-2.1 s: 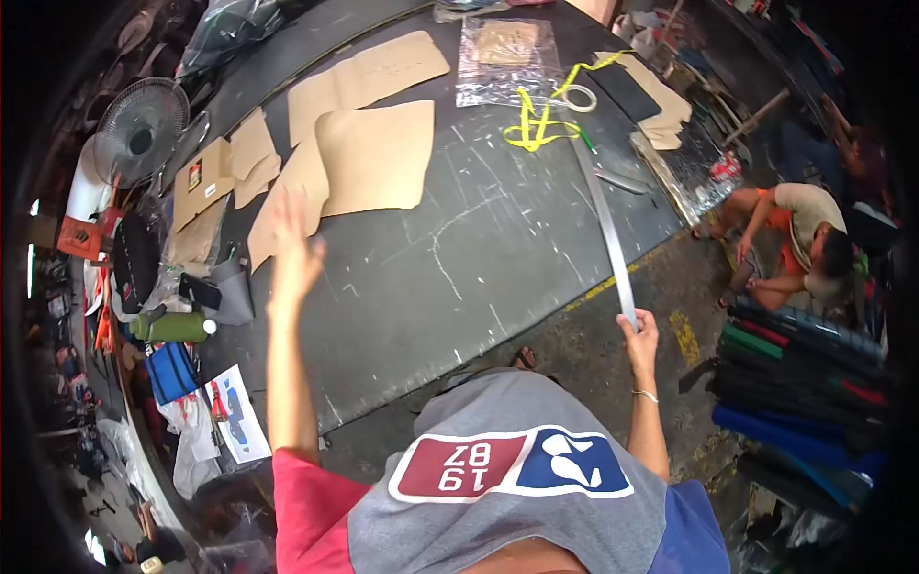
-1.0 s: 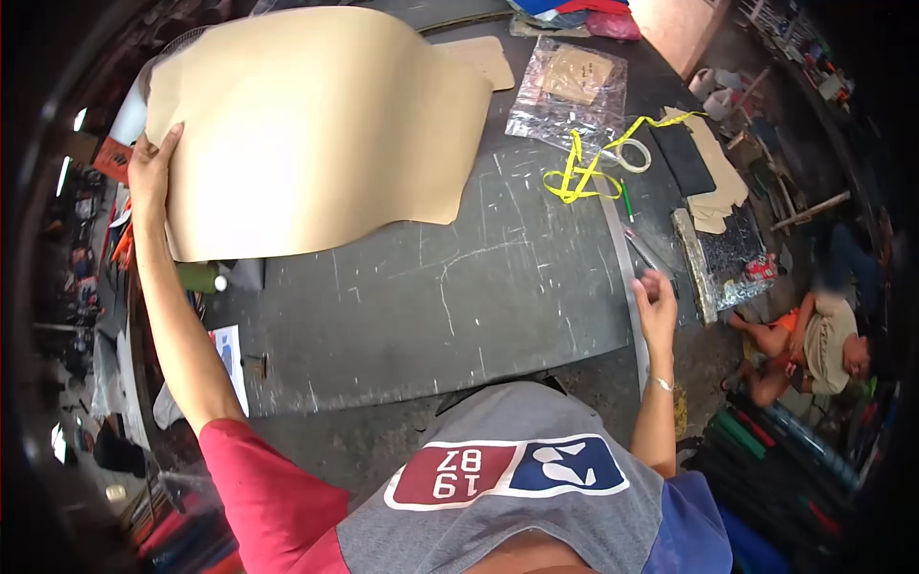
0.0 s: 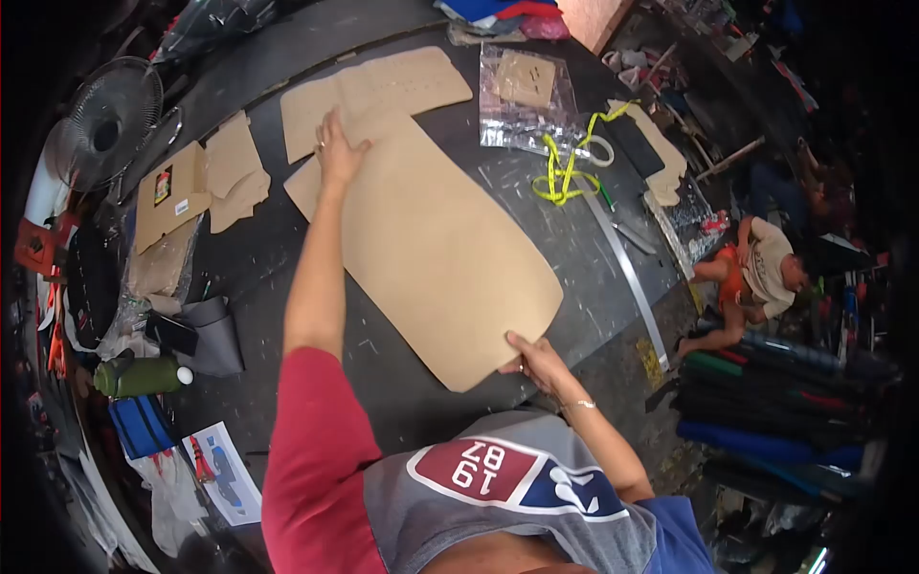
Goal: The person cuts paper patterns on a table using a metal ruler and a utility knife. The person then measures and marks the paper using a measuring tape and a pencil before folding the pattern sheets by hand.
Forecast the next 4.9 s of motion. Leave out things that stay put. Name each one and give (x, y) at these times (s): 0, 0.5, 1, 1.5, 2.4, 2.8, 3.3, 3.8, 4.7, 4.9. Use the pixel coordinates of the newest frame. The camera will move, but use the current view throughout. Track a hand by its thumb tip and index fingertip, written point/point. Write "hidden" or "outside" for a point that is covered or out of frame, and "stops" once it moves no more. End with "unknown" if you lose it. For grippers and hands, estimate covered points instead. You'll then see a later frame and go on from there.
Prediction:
large plain brown paper sheet: (435, 251) (429, 260) (432, 272) (451, 248) (479, 298) (472, 289) stops
left hand: (369, 135)/(336, 104) (449, 402)/(459, 388) (446, 381)/(410, 362) (508, 363)/(515, 318) (493, 279)/(460, 239) (486, 260)/(453, 214) (485, 257)/(450, 210) (479, 245)/(451, 201) stops
right hand: (510, 331)/(502, 342) (494, 328)/(456, 346) (474, 317)/(464, 283) (491, 296)/(477, 272) (537, 332)/(536, 309) (539, 333)/(536, 310) (541, 330)/(538, 310) (542, 329)/(539, 313) (543, 328)/(544, 325) (544, 329)/(546, 327)

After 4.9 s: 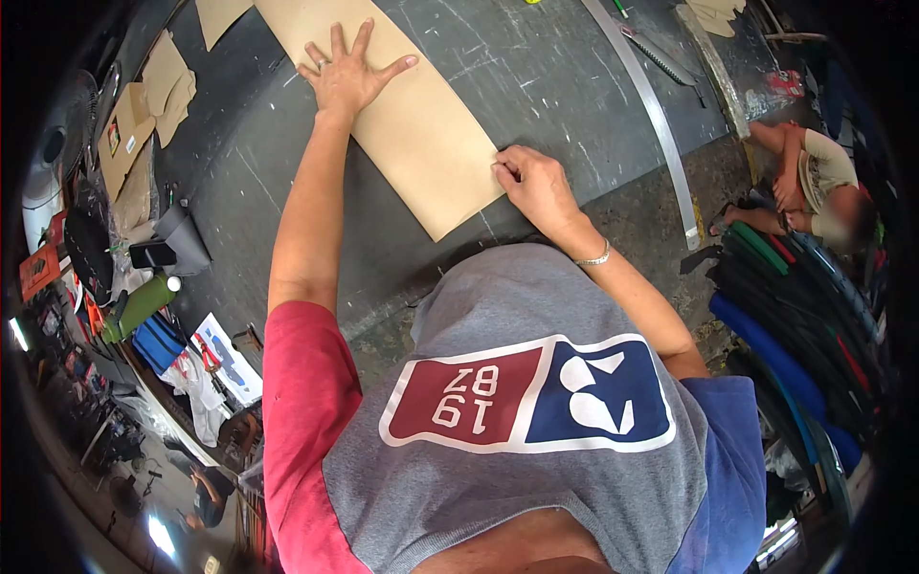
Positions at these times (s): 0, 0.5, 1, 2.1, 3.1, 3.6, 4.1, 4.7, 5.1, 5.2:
large plain brown paper sheet: (405, 115) (402, 114) (402, 113) (409, 117) (425, 144) hidden hidden hidden hidden hidden
grey utility knife: (662, 60) (662, 60) (662, 60) (662, 60) (647, 45) (657, 37) (522, 149) stops
right hand: (501, 168)/(506, 165) (502, 167)/(508, 164) (502, 167)/(507, 162) (503, 167)/(508, 164) (648, 55)/(656, 37) (652, 48)/(658, 30) (540, 150)/(528, 138) stops

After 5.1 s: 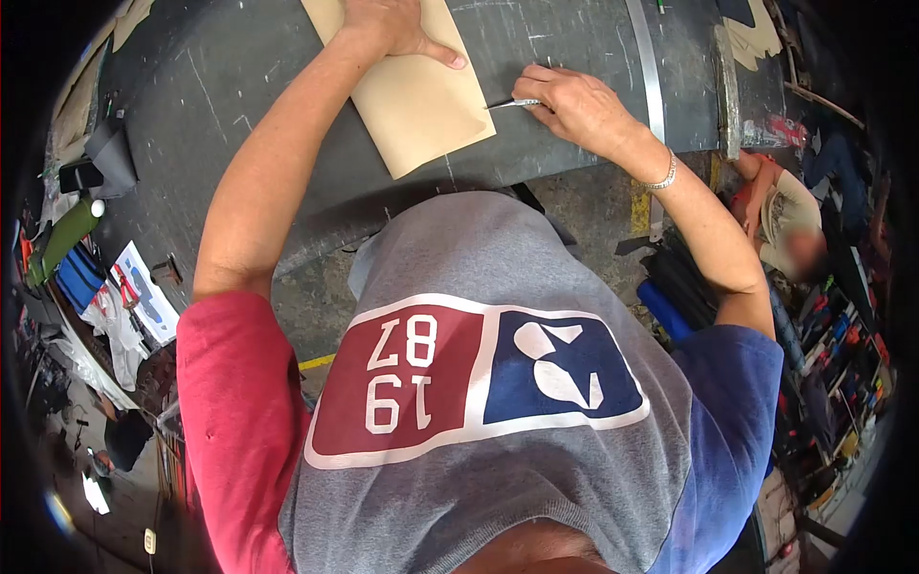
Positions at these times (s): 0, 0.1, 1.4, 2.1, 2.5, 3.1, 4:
large plain brown paper sheet: hidden hidden outside (385, 7) (385, 39) (385, 43) (388, 91)
long metal ruler: (652, 89) (652, 89) (663, 84) (655, 70) (665, 146) (623, 131) (531, 85)
grey utility knife: (517, 102) (517, 102) (677, 196) (667, 181) (662, 275) (628, 278) (586, 209)
right hand: (536, 105)/(525, 93) (537, 105)/(525, 93) (649, 190)/(671, 187) (646, 185)/(662, 181) (648, 273)/(661, 272) (615, 271)/(627, 276) (561, 197)/(559, 200)

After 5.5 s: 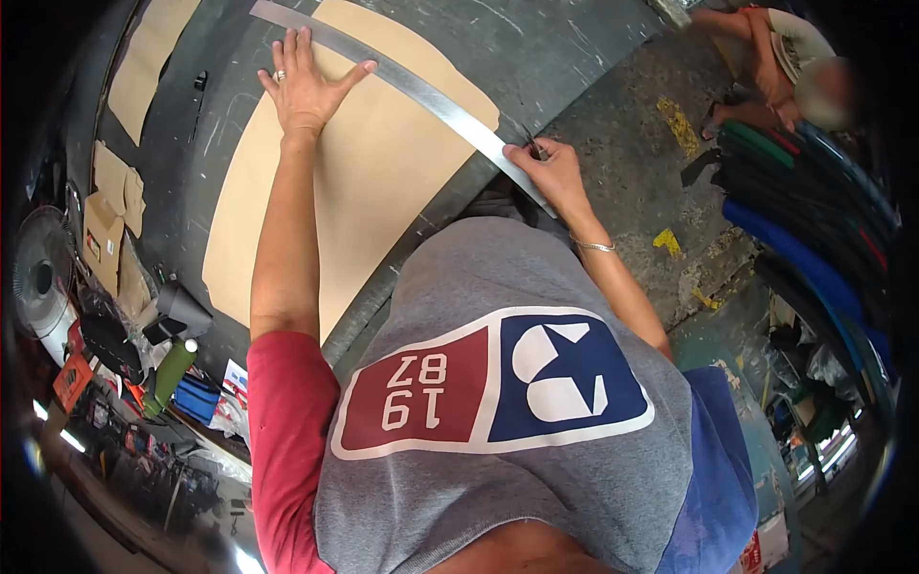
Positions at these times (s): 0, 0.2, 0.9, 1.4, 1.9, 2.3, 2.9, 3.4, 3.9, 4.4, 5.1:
grey utility knife: (533, 148) (533, 147) (533, 143) (535, 144) (537, 144) (536, 144) (535, 142) (553, 123) (330, 22) (331, 31) (440, 96)
right hand: (508, 152)/(522, 165) (506, 152)/(523, 165) (506, 148)/(522, 164) (506, 147)/(528, 167) (506, 147)/(526, 167) (506, 146)/(526, 166) (506, 146)/(526, 167) (546, 133)/(546, 90) (337, 36)/(315, 7) (327, 34)/(312, 16) (461, 123)/(434, 85)

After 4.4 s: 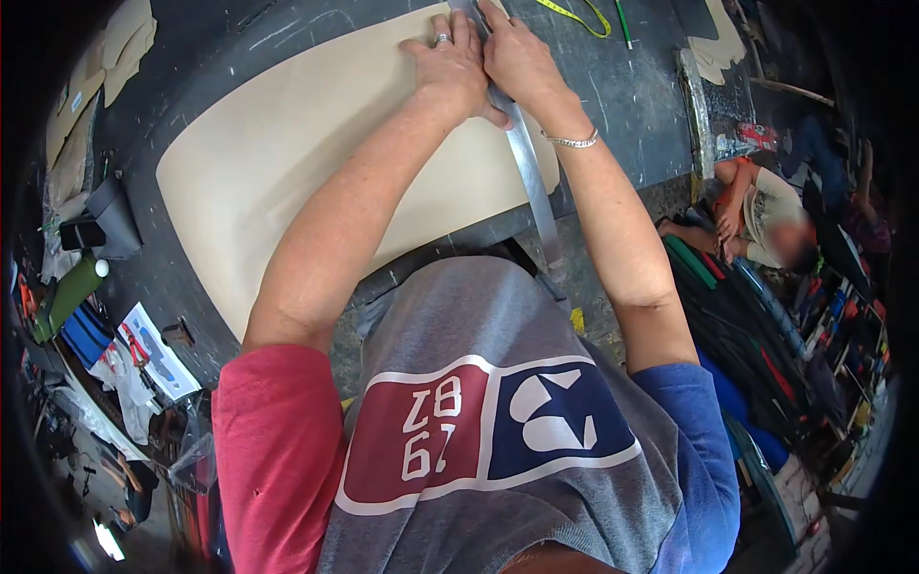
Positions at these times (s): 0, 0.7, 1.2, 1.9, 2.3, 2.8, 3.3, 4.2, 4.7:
large plain brown paper sheet: (337, 155) (337, 155) (337, 155) (337, 155) (337, 155) (337, 155) (337, 155) (337, 155) (351, 141)
long metal ruler: (523, 151) (518, 132) (525, 154) (495, 126) (495, 125) (493, 119) (499, 157) (503, 144) (483, 103)
grey utility knife: (484, 26) (535, 147) (590, 233) (622, 137) stops
narrow brown paper strip: hidden hidden hidden (525, 85) (520, 63) (519, 62) (511, 134) (441, 110) (435, 59)
left hand: (499, 126)/(472, 30) (502, 127)/(466, 29) (501, 122)/(472, 25) (490, 153)/(473, 50) (493, 148)/(483, 70) (482, 137)/(477, 68) (539, 132)/(535, 65) (460, 126)/(470, 103) (446, 72)/(416, 71)
right hand: (496, 31)/(491, 3) (545, 182)/(547, 140) (590, 260)/(603, 226) (555, 129)/(561, 112) (545, 121)/(556, 104) (541, 123)/(553, 105) (534, 140)/(537, 128) (524, 191)/(555, 192) (519, 266)/(535, 254)

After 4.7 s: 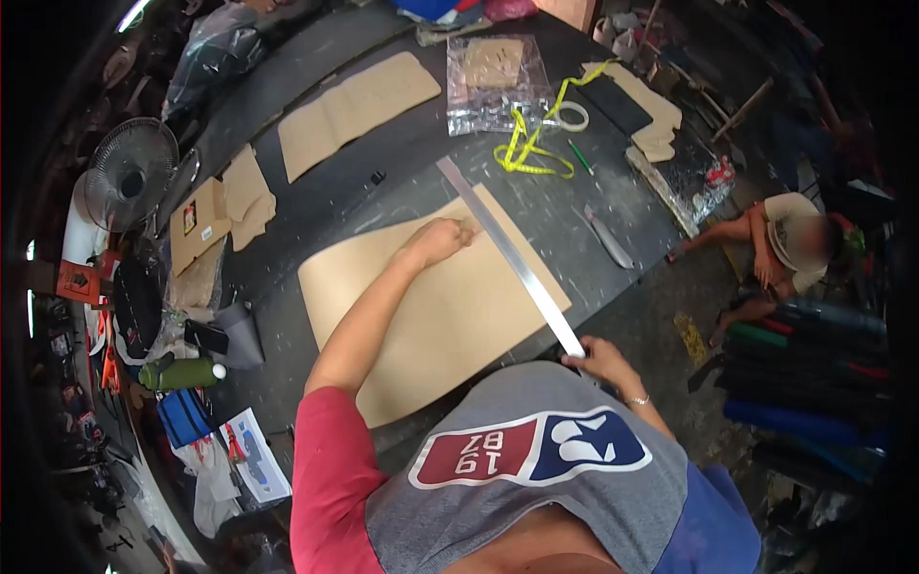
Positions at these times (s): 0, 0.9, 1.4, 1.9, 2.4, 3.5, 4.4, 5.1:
large plain brown paper sheet: (431, 301) (431, 269) (414, 227) (437, 300) (438, 303) (438, 306) (411, 377) (411, 377)
long metal ruler: (513, 255) (536, 175) (497, 174) (417, 277) (419, 255) (432, 264) stops
brown paper pattern with markings: (356, 108) (356, 108) (356, 108) (356, 108) (356, 108) (343, 120) (362, 320) (413, 318)
left hand: (475, 234)/(460, 239) (394, 202)/(387, 191) (346, 306)/(332, 307) (401, 382)/(399, 382) (337, 407)/(325, 421) (361, 393)/(336, 404) (366, 337)/(343, 316) (433, 345)/(383, 319)
right hand: (565, 362)/(578, 353) (590, 320)/(601, 331) (572, 317)/(592, 323) (516, 322)/(514, 304) (502, 284)/(497, 250) (338, 160)/(339, 142) (435, 336)/(436, 326) (545, 281)/(551, 276)

